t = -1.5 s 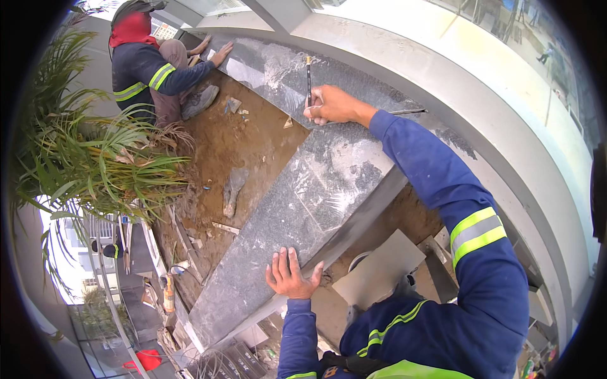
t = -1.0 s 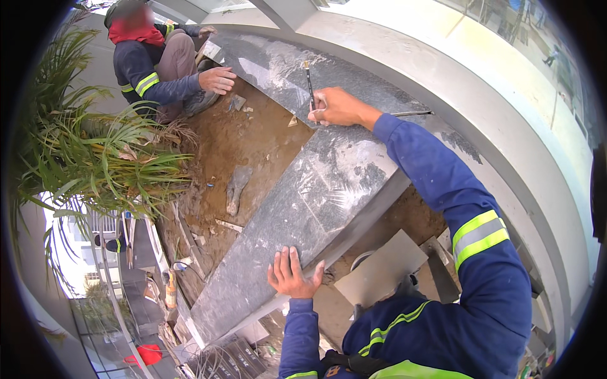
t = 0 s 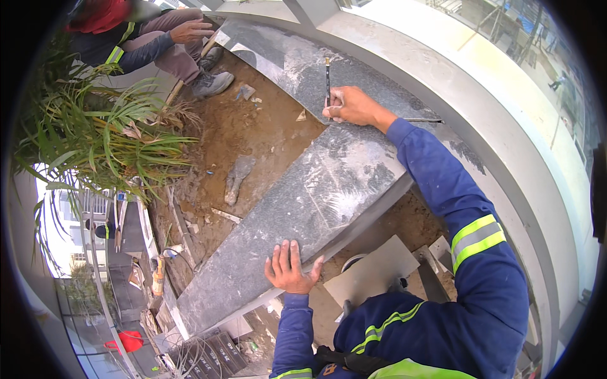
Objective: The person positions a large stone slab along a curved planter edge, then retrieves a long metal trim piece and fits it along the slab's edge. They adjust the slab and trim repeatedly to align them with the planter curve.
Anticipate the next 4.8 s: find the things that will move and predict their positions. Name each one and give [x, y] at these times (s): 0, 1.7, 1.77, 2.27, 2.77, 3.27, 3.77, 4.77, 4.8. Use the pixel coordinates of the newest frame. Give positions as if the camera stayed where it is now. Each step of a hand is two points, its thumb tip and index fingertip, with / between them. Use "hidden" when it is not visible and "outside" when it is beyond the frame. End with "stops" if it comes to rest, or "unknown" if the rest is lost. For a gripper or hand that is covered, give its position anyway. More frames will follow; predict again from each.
flat metal knife: hidden [145, 226] [145, 226] [145, 226] [145, 218] [130, 217] [208, 215] hidden hidden
left hand: [320, 256]/[294, 243] [283, 312]/[262, 296] [254, 322]/[234, 310] [195, 326]/[188, 322] [199, 330]/[193, 323] [199, 325]/[193, 321] [190, 330]/[183, 323] [243, 344]/[250, 334] [244, 344]/[254, 334]
right hand: [325, 112]/[332, 109] [200, 282]/[194, 271] [187, 275]/[183, 266] [148, 241]/[149, 234] [149, 221]/[151, 214] [143, 223]/[146, 218] [241, 246]/[249, 243] [206, 346]/[206, 324] [206, 357]/[204, 335]

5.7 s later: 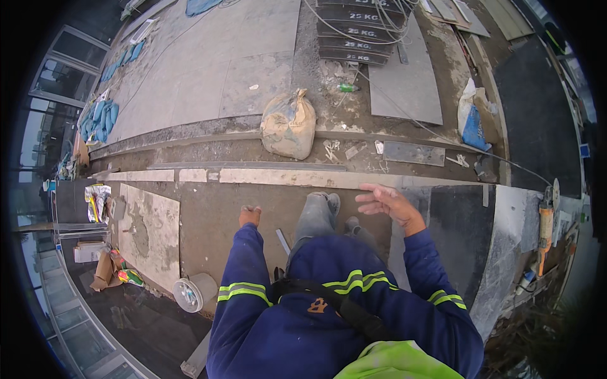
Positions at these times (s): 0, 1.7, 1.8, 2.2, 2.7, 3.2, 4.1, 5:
left hand: [259, 207]/[250, 209] [185, 82]/[184, 86] [181, 60]/[183, 67] outside outside outside outside outside
right hand: [379, 193]/[363, 190] outside outside [275, 9]/[272, 9] outside outside outside outside

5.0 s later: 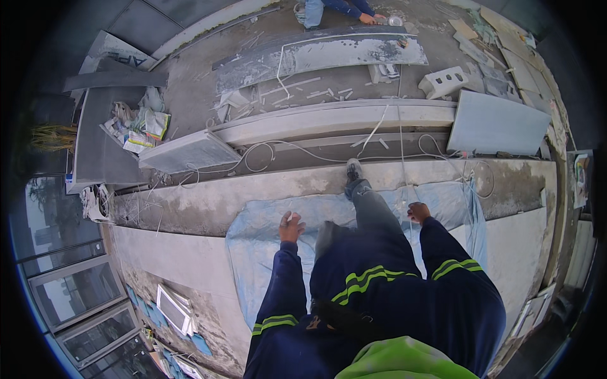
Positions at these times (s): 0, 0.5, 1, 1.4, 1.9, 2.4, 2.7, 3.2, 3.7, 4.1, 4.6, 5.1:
long aluminum bar: [332, 105] [332, 105] [332, 105] [291, 118] [326, 109] [330, 111] [329, 108] [281, 112] [251, 111] [196, 112] [135, 282] outside
left hand: [295, 212]/[289, 210] [316, 135]/[308, 137] [296, 122]/[288, 121] [294, 126]/[286, 126] [285, 120]/[281, 129] [282, 116]/[277, 126] [286, 117]/[282, 126] [297, 125]/[291, 124] [296, 126]/[298, 133] [286, 216]/[291, 220] [340, 308]/[347, 305] [328, 355]/[333, 348]
right hand: [408, 210]/[407, 209] [343, 109]/[343, 111] [336, 120]/[335, 110] [335, 114]/[335, 112] [331, 116]/[330, 112] [329, 114]/[327, 109] [328, 114]/[323, 111] [332, 112]/[328, 108] [327, 99]/[323, 92] [280, 118]/[276, 112] [114, 299]/[109, 289] outside

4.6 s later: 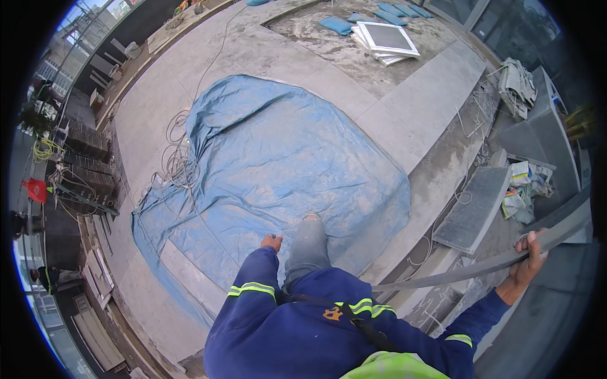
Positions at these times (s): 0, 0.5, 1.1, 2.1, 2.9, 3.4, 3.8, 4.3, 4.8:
long aluminum bar: [507, 260] [409, 32] outside outside hidden hidden hidden [115, 30] [102, 41]
left hand: [282, 232]/[276, 234] [248, 184]/[249, 188] [229, 161]/[231, 167] [171, 84]/[173, 89] [124, 78]/[126, 82] [122, 90]/[125, 94] [115, 92]/[117, 94] [99, 89]/[100, 91] [105, 87]/[106, 88]
right hand: [533, 233]/[536, 234] outside outside outside unknown

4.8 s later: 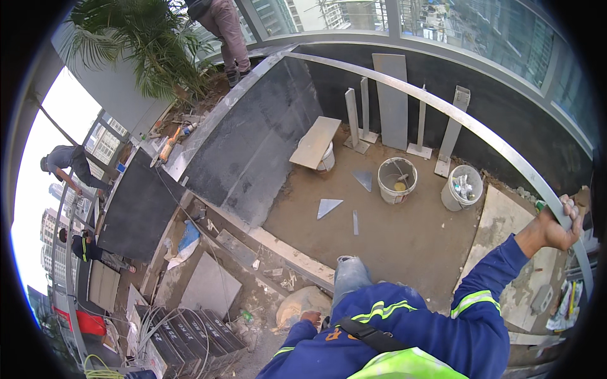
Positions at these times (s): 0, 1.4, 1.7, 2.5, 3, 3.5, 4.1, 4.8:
long aluminum bar: [479, 130] [379, 38] [369, 35] [363, 25] [319, 32] [315, 54] [303, 54] [296, 63]
left hand: [321, 312]/[321, 316] [313, 185]/[313, 189] [310, 179]/[311, 180] [311, 172]/[311, 177] [328, 70]/[329, 70] [317, 52]/[322, 56] [269, 68]/[261, 67] [273, 69]/[262, 70]
right hand: [577, 221]/[573, 218] [384, 27]/[390, 28] [370, 23]/[375, 23] [349, 11]/[353, 15] [300, 28]/[305, 30] [296, 47]/[298, 50] [288, 49]/[293, 49] [287, 57]/[293, 57]

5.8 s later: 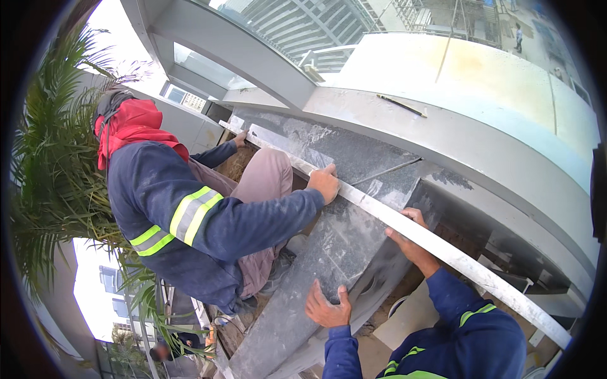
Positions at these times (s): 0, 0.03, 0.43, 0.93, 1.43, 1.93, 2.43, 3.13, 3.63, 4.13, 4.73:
long aluminum bar: [391, 218] [391, 218] [405, 221] [403, 220] [402, 218] [406, 221] [417, 225] [417, 225] [394, 189] [367, 178] [370, 184]
left hand: [343, 285]/[316, 282] [343, 286]/[316, 282] [343, 281]/[316, 279] [344, 281]/[317, 277] [345, 282]/[319, 278] [344, 280]/[318, 277] [341, 278]/[316, 274] [342, 275]/[315, 267] [331, 281]/[318, 263] [336, 284]/[322, 267] [327, 290]/[323, 277]
right hand: [387, 231]/[401, 215] [387, 232]/[401, 215] [388, 228]/[402, 210] [387, 229]/[401, 211] [389, 229]/[405, 211] [389, 232]/[409, 210] [413, 288]/[421, 272] [393, 266]/[397, 255] [350, 159]/[351, 153] [335, 171]/[339, 163] [336, 173]/[342, 162]

